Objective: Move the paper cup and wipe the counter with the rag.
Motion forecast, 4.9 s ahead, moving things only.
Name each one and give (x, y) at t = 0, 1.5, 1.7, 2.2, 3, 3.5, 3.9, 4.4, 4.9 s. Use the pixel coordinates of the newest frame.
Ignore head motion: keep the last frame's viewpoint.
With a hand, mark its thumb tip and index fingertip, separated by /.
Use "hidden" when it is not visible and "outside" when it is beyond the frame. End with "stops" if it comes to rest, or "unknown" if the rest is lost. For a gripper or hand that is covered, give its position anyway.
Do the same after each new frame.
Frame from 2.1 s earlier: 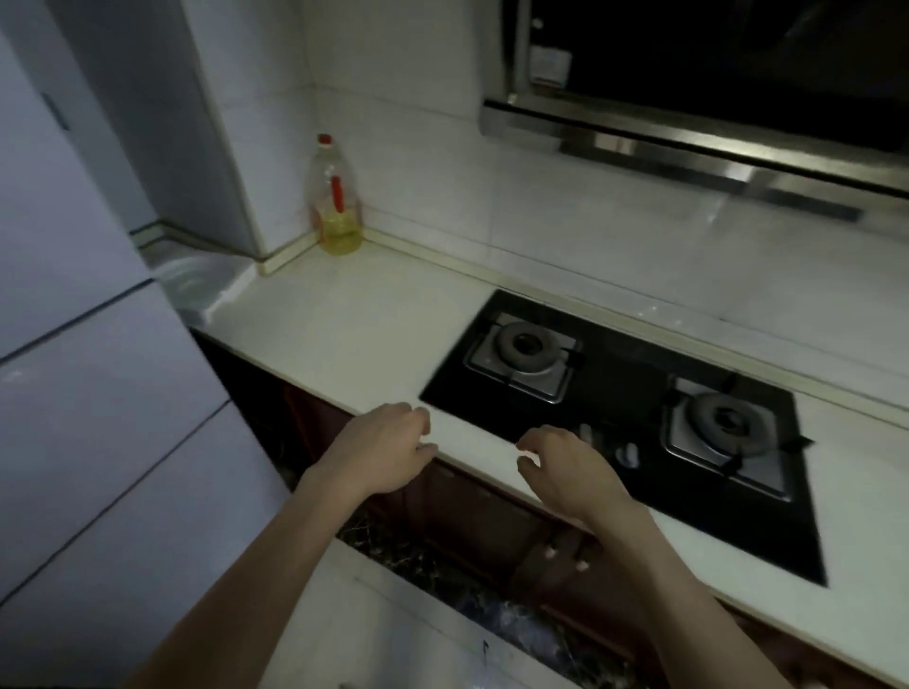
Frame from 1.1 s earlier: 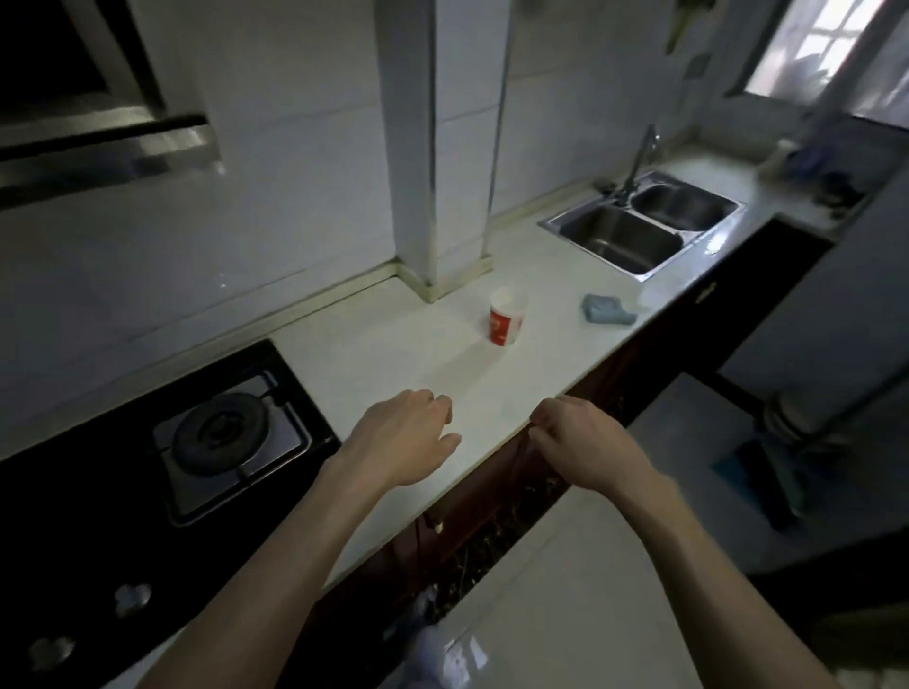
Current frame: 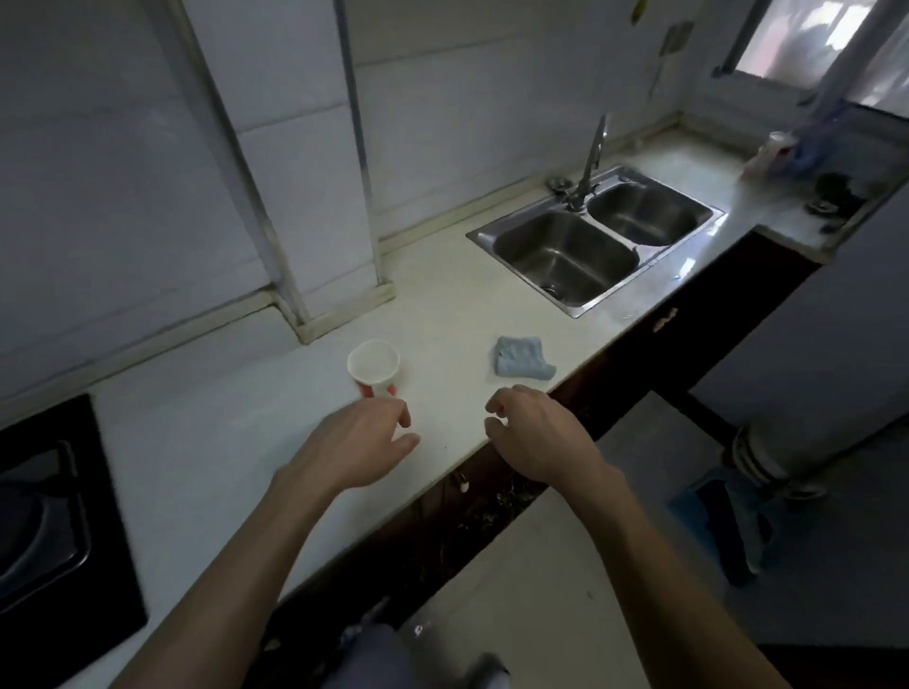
white paper cup with red logo: (375, 371) (366, 379) (341, 367) (228, 320) stops
left hand: (422, 430)/(409, 417) (357, 372)/(350, 367) (327, 366)/(323, 361) (204, 325)/(209, 320) (183, 317)/(190, 312) (382, 355)/(391, 353) (508, 385)/(510, 380) (552, 403)/(525, 394) (549, 408)/(523, 392)
right hand: (491, 409)/(489, 398) (374, 383)/(348, 339) (347, 373)/(321, 326) (230, 334)/(215, 289) (254, 313)/(244, 285) (481, 373)/(471, 367) (529, 367)/(517, 358) (532, 375)/(516, 361) (538, 385)/(521, 354)

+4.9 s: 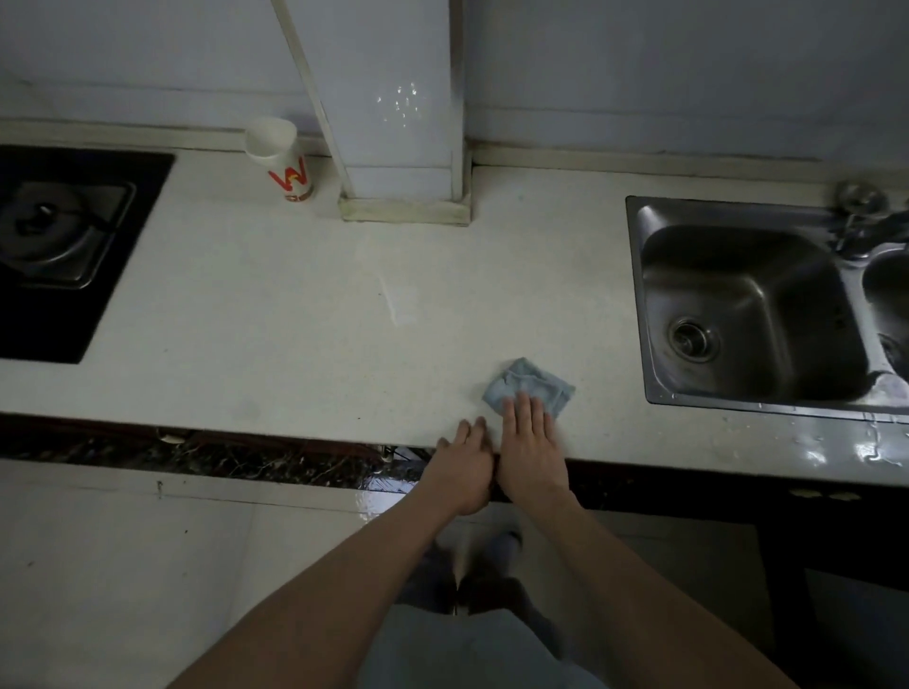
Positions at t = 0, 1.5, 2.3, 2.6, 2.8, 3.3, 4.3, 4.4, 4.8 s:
blue-grey rag: (528, 391) (614, 284) (596, 180) (544, 187) (524, 206) (522, 320) (493, 364) (493, 348) (506, 271)
left hand: (484, 475)/(484, 433) (574, 322)/(570, 284) (553, 301)/(546, 283) (547, 306)/(546, 283) (531, 330)/(527, 312) (468, 430)/(467, 397) (427, 427)/(437, 415) (430, 406)/(436, 406) (448, 328)/(461, 300)
right hand: (503, 441)/(517, 392) (587, 326)/(599, 275) (562, 209)/(580, 168) (514, 220)/(523, 179) (499, 241)/(502, 201) (504, 365)/(500, 314) (464, 411)/(470, 353) (466, 394)/(470, 336) (480, 311)/(484, 261)

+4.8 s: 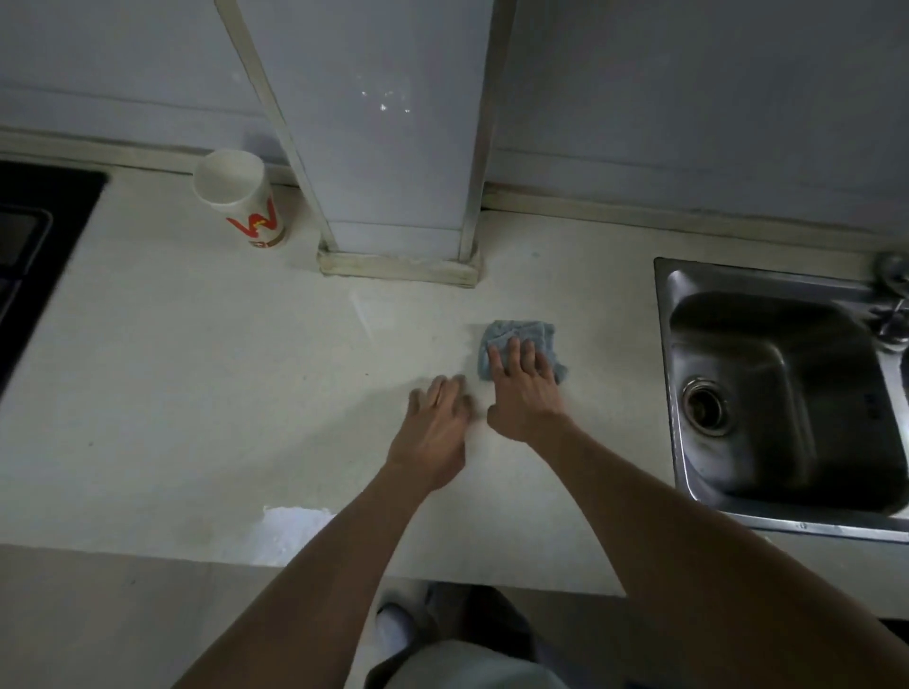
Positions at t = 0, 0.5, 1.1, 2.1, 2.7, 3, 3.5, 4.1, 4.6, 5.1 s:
blue-grey rag: (520, 352) (517, 229) (515, 239) (412, 548) (397, 539) (416, 457) (456, 317) (374, 298) (329, 317) (360, 450)
left hand: (452, 432)/(468, 392) (454, 419)/(460, 378) (450, 418)/(463, 378) (331, 596)/(355, 539) (345, 587)/(355, 536) (336, 575)/(348, 539) (311, 439)/(323, 391) (308, 448)/(322, 392) (312, 441)/(324, 394) (221, 582)/(250, 538)
right hand: (489, 401)/(495, 339) (488, 272)/(491, 221) (483, 277)/(488, 227) (376, 612)/(383, 530) (359, 599)/(369, 520) (393, 512)/(393, 440) (431, 361)/(435, 306) (336, 335)/(354, 283) (321, 363)/(304, 318) (338, 504)/(339, 439)

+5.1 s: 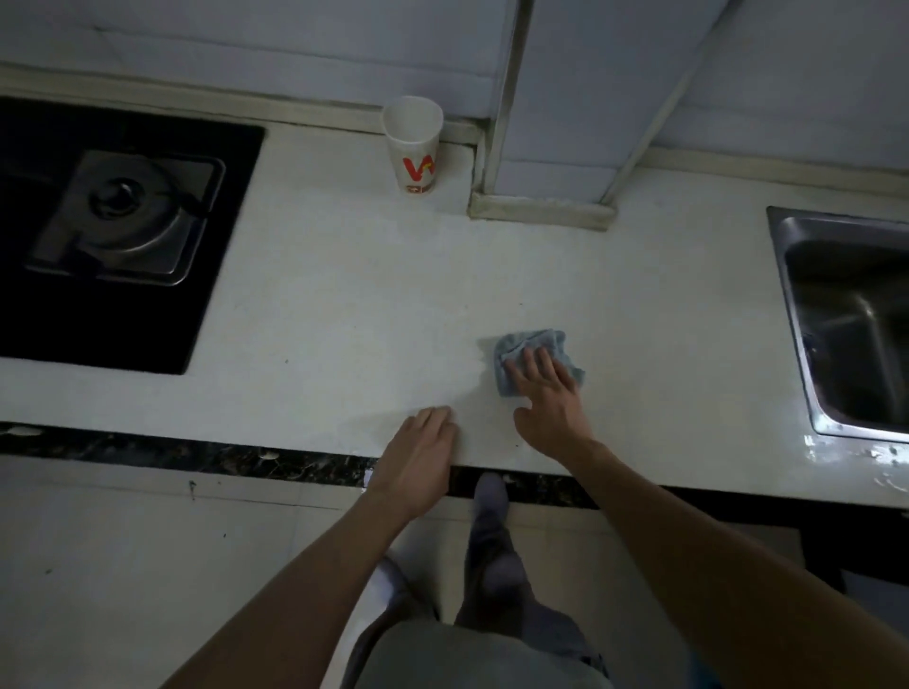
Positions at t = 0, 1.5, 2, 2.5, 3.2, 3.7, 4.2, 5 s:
blue-grey rag: (535, 362) (432, 249) (432, 206) (415, 276) (316, 426) (323, 362) (359, 208) (360, 143)
left hand: (433, 468)/(444, 437) (390, 331)/(393, 292) (388, 327)/(395, 292) (314, 383)/(325, 353) (230, 449)/(250, 414) (235, 402)/(249, 406) (288, 304)/(310, 270) (296, 302)/(315, 264)
right hand: (521, 408)/(509, 356) (416, 288)/(413, 241) (419, 243)/(414, 198) (398, 312)/(396, 268) (272, 471)/(305, 413) (297, 409)/(304, 350) (336, 241)/(339, 199) (338, 178)/(346, 134)

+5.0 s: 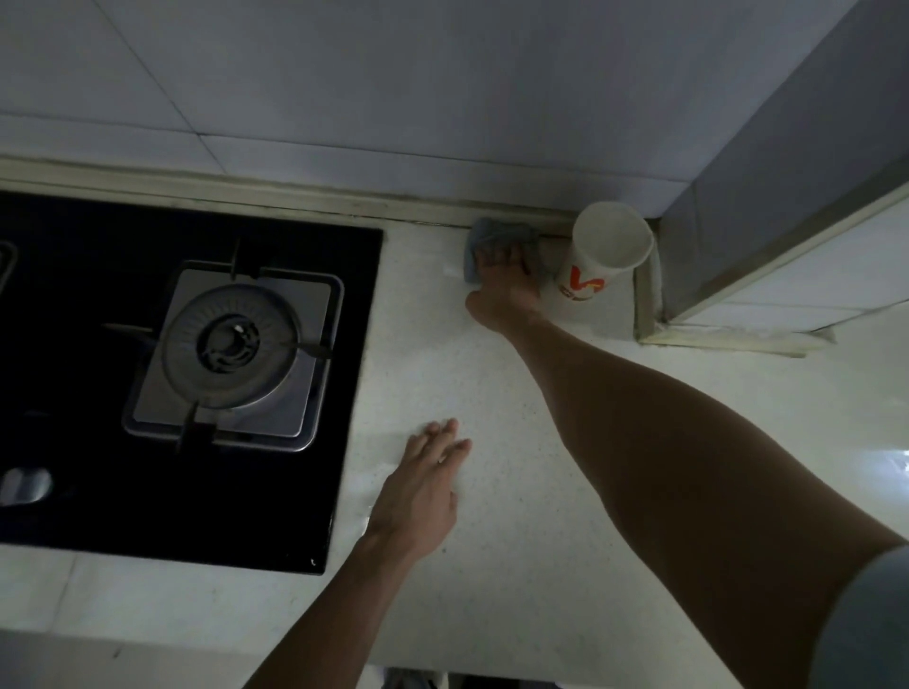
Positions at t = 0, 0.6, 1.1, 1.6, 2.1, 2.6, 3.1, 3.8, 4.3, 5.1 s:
blue-grey rag: (504, 253) (468, 460) (428, 661) (367, 622) (388, 440) (412, 272) (421, 243) (447, 260) (509, 304) (493, 432)
left hand: (452, 476)/(470, 422) (372, 668)/(391, 606) outside/(310, 647) outside/(303, 666) (323, 580)/(330, 579) (405, 476)/(399, 417) (402, 464)/(399, 413) (404, 471)/(398, 415) (395, 468)/(400, 418) (359, 614)/(374, 564)
right hand: (478, 296)/(484, 240) (445, 519)/(437, 447) outside/(401, 628) (310, 684)/(336, 595) (351, 498)/(354, 428) (400, 322)/(386, 265) (419, 282)/(395, 233) (414, 306)/(427, 250) (460, 344)/(494, 287) (458, 489)/(469, 416)

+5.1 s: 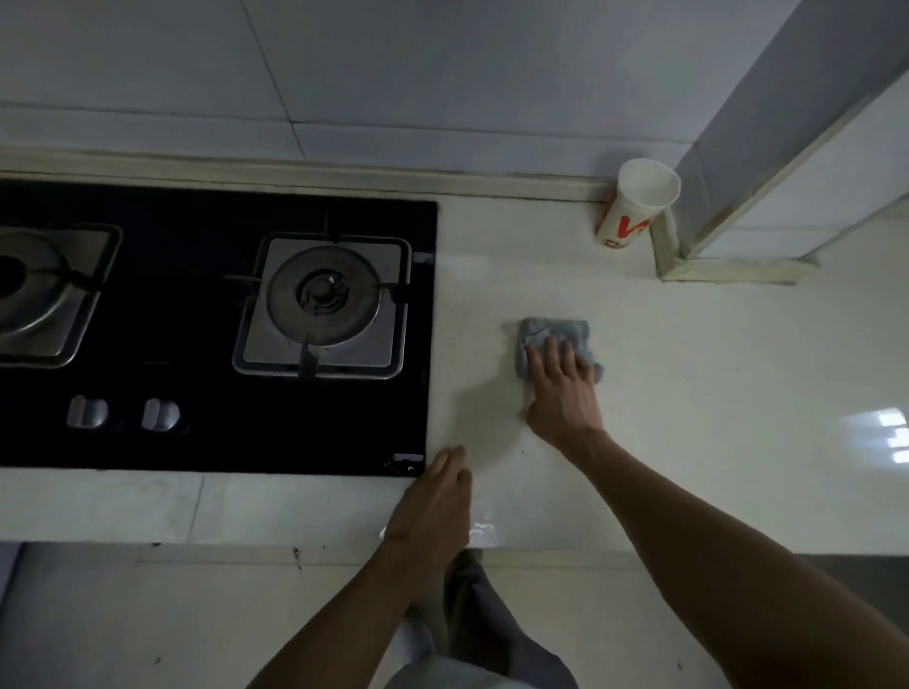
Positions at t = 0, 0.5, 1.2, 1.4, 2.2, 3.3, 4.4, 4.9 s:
blue-grey rag: (555, 349) (496, 516) (476, 473) (477, 404) (479, 245) (614, 519) (623, 290) (707, 423)
left hand: (463, 499)/(465, 466) (434, 574)/(429, 530) (447, 533)/(451, 491) (442, 485)/(468, 477) (475, 449)/(470, 417) (534, 553)/(529, 519) (629, 449)/(612, 405) (672, 503)/(660, 473)
right hand: (528, 401)/(533, 339) (455, 579)/(467, 504) (433, 532)/(447, 458) (433, 448)/(449, 390) (471, 294)/(455, 243) (598, 578)/(586, 502) (629, 329)/(599, 285) (707, 477)/(680, 418)

